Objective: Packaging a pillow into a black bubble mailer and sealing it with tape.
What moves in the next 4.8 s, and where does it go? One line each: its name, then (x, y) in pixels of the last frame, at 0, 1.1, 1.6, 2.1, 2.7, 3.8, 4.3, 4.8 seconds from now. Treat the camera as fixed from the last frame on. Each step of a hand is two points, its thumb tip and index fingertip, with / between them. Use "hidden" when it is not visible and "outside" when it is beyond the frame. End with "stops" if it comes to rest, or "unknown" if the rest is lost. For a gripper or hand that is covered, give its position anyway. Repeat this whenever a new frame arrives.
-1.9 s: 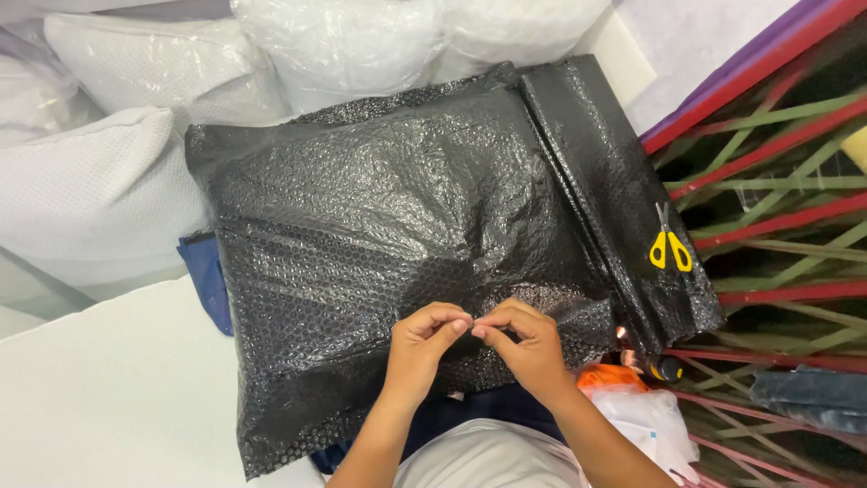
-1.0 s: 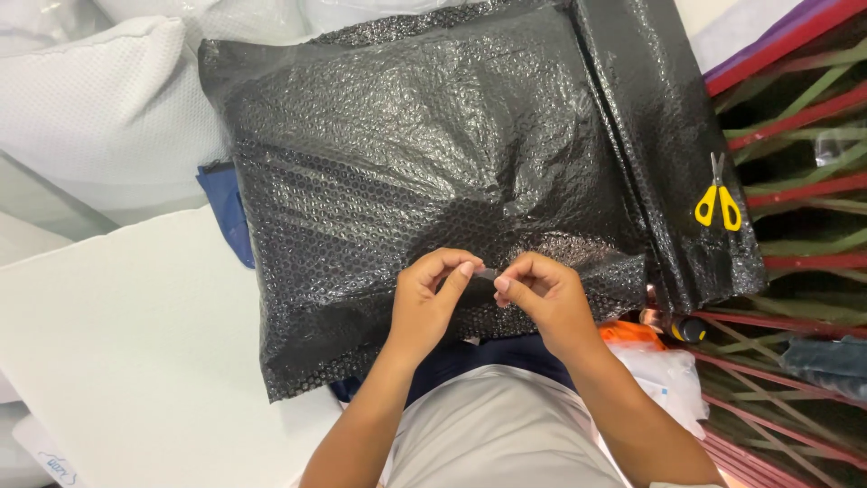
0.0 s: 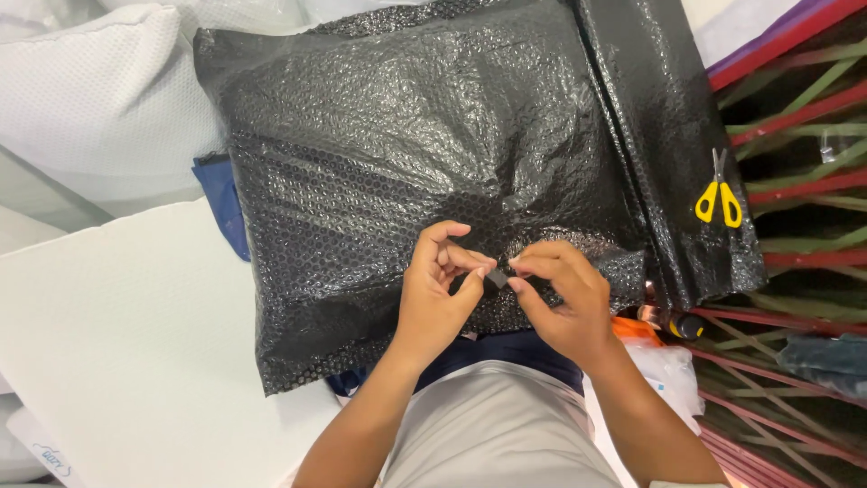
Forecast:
small piece of clear tape: (497, 275) (497, 280) (492, 279) (492, 263) (498, 247) (491, 200) (498, 44) (486, 52)
left hand: (483, 272)/(467, 233) (489, 288)/(492, 226) (484, 278)/(477, 230) (481, 257)/(483, 270) (495, 251)/(495, 257) (488, 192)/(475, 201) (440, 111)/(419, 69) (447, 101)/(428, 62)
right hand: (512, 278)/(513, 261) (503, 274)/(504, 276) (496, 285)/(498, 278) (504, 262)/(504, 270) (512, 247)/(501, 229) (488, 210)/(493, 205) (485, 92)/(497, 46) (474, 105)/(487, 50)

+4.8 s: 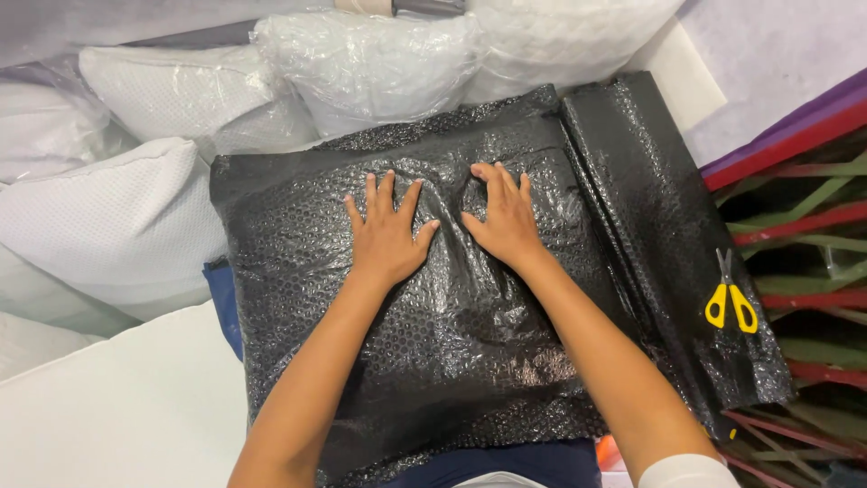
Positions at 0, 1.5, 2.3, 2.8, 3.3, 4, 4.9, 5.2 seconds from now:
small piece of clear tape: (474, 172) (468, 179) (463, 171) (461, 172) (457, 172) (454, 175) (450, 175) (449, 180)
left hand: (436, 223)/(418, 186) (446, 217)/(443, 184) (449, 204)/(444, 178) (453, 211)/(437, 175) (454, 214)/(429, 171) (452, 214)/(435, 176) stops
right hand: (466, 218)/(475, 172) (473, 207)/(481, 179) (469, 220)/(469, 166) (466, 213)/(468, 167) (460, 171)/(464, 169) (457, 175)/(462, 176) (471, 175)/(452, 167) (466, 192)/(454, 189)

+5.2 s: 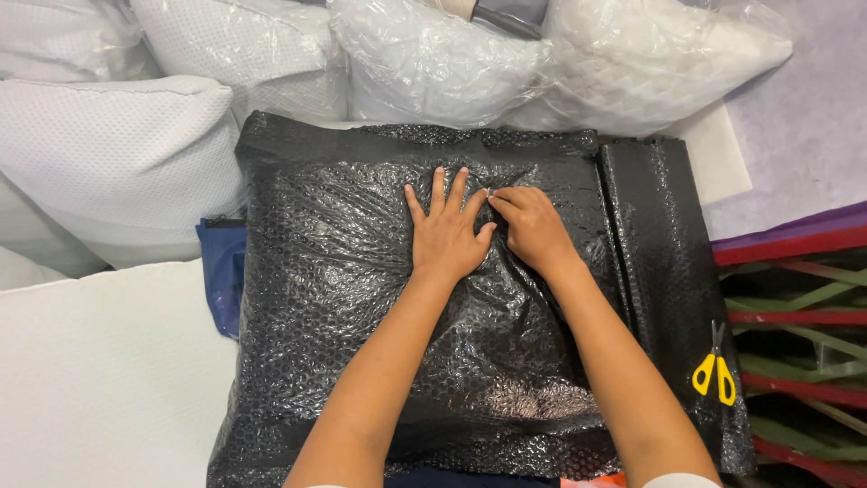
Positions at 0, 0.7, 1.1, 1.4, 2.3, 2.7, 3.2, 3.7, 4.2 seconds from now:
pillow in black bubble mailer: (423, 309) (423, 309) (423, 309) (423, 309) (423, 309) (423, 309) (435, 292) (434, 272) (427, 262)
left hand: (492, 228)/(483, 193) (493, 227)/(483, 193) (503, 224)/(496, 187) (521, 239)/(514, 218) (515, 386)/(515, 338) (451, 452)/(464, 444) outside/(420, 486) outside/(406, 483) (392, 474)/(395, 455)
right hand: (504, 210)/(493, 204) (527, 223)/(509, 192) (530, 329)/(533, 305) (530, 332)/(537, 311) (521, 360)/(524, 343) (534, 438)/(546, 416) (497, 463)/(500, 465) (510, 468)/(512, 457) (538, 449)/(532, 447)

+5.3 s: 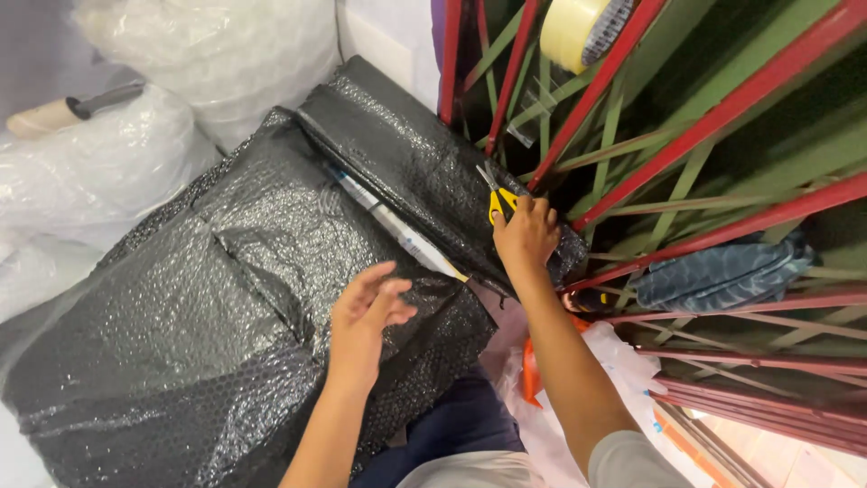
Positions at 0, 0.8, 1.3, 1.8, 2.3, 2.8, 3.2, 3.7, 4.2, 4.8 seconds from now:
yellow-handled scissors: (500, 198) (546, 208) (532, 164) (527, 196) (530, 219) (528, 256) (514, 239) (511, 234) stops
left hand: (389, 286)/(391, 265) (507, 129)/(500, 129) (500, 162)/(499, 160) (491, 189)/(490, 189) (494, 211)/(492, 208) (465, 203)/(464, 198) (463, 204)/(462, 202) (465, 204)/(464, 201) (466, 206)/(464, 203) (467, 209)/(465, 207)
right hand: (495, 215)/(520, 209) (517, 209)/(551, 194) (505, 160)/(546, 162) (503, 190)/(537, 190) (499, 222)/(529, 206) (528, 278)/(534, 268) (518, 261)/(519, 255) (514, 254)/(518, 248) (513, 246)/(517, 247) (516, 246)/(519, 249)

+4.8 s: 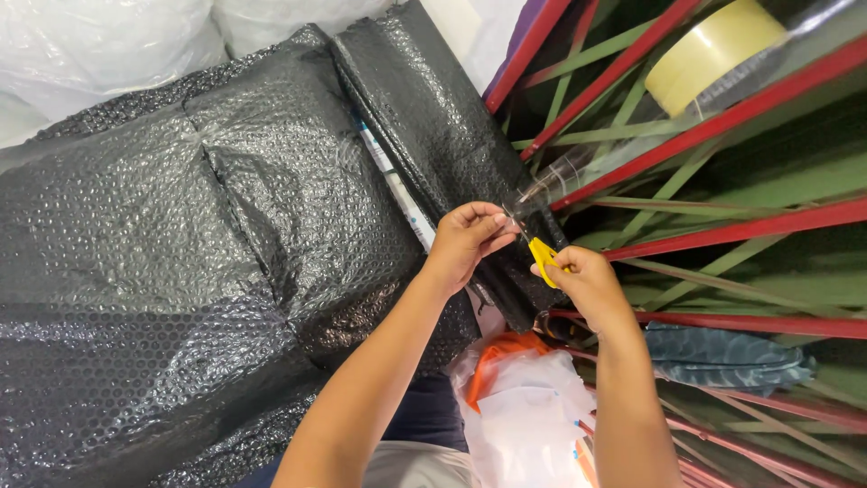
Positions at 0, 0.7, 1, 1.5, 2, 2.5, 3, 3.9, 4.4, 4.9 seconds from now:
pillow in black bubble mailer: (217, 244) (217, 244) (217, 244) (217, 244) (217, 244) (264, 258) (264, 256) (250, 244) (239, 237) (233, 224)
yellow-handled scissors: (536, 251) (530, 211) (515, 205) (522, 215) stops
small piece of clear tape: (508, 214) (420, 277) (328, 345) (277, 423) (297, 458) (356, 407) (341, 421) (327, 390) (276, 410) (290, 379)
left hand: (504, 216)/(501, 212) (410, 268)/(408, 263) (320, 339)/(316, 334) (281, 414)/(278, 394) (205, 480)/(242, 446) outside (218, 484)/(220, 477) (258, 440)/(253, 421) (248, 452)/(250, 429) (240, 421)/(246, 403)
right hand: (538, 267)/(540, 271) (524, 227)/(539, 215) (492, 231)/(495, 214) (270, 434)/(265, 440) (312, 451)/(312, 463) (354, 429)/(364, 414) (338, 461)/(344, 431) (339, 399)/(335, 394) (297, 416)/(298, 428) (296, 386)/(299, 377)

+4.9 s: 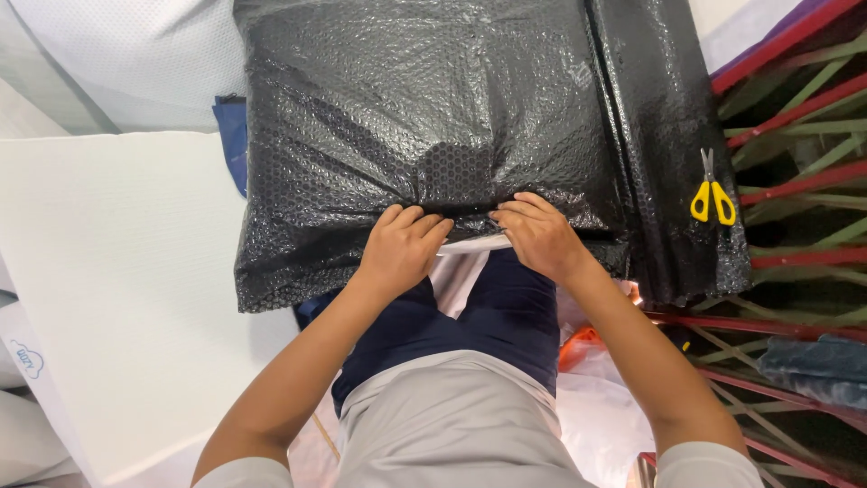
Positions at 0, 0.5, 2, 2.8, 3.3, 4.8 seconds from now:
small piece of clear tape: (493, 218) (495, 217) (483, 203) (490, 178) (489, 166) (453, 205)
left hand: (443, 234)/(449, 225) (445, 216)/(445, 217) (447, 204)/(444, 207) (443, 205)/(442, 199) (441, 199)/(441, 199) (436, 200)/(439, 197)
right hand: (497, 225)/(499, 221) (493, 224)/(499, 219) (482, 210)/(488, 214) (487, 198)/(498, 177) (488, 202)/(502, 165) (461, 201)/(463, 196)

